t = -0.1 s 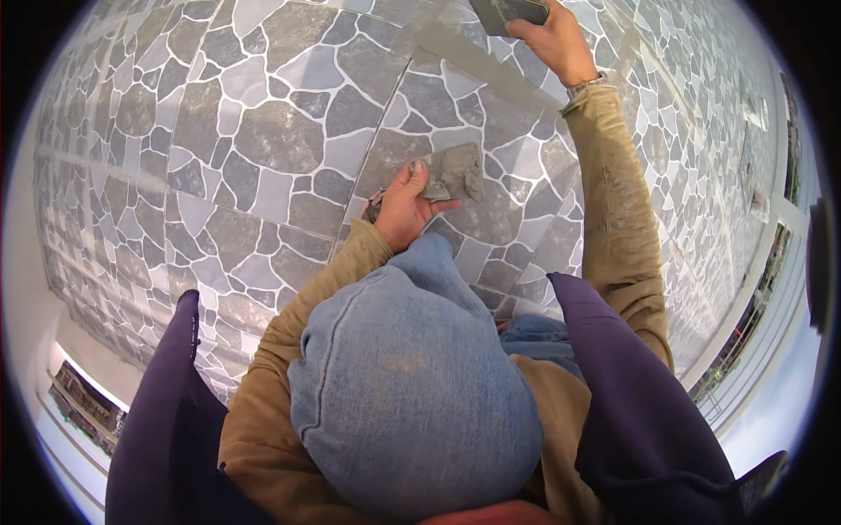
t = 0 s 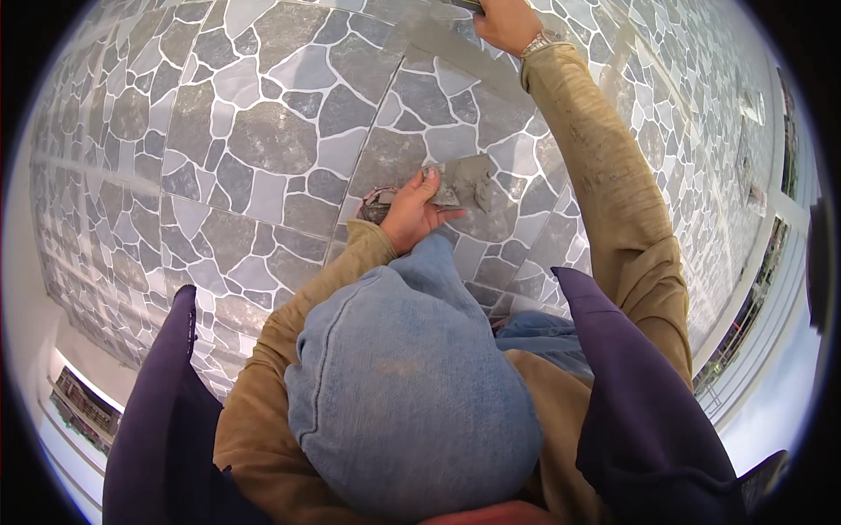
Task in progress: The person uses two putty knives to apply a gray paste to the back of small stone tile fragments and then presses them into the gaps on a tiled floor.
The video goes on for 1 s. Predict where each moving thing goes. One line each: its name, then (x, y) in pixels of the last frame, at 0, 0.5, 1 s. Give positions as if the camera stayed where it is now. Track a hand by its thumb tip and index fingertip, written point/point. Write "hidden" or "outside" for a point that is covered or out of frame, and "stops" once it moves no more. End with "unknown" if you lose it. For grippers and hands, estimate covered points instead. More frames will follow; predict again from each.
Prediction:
flat dark grout scraper: (469, 4) (402, 98) (423, 28)
left hand: (433, 170)/(450, 167) (450, 173)/(463, 173) (445, 169)/(458, 170)
right hand: (480, 13)/outside (424, 101)/(414, 89) (450, 38)/(429, 29)

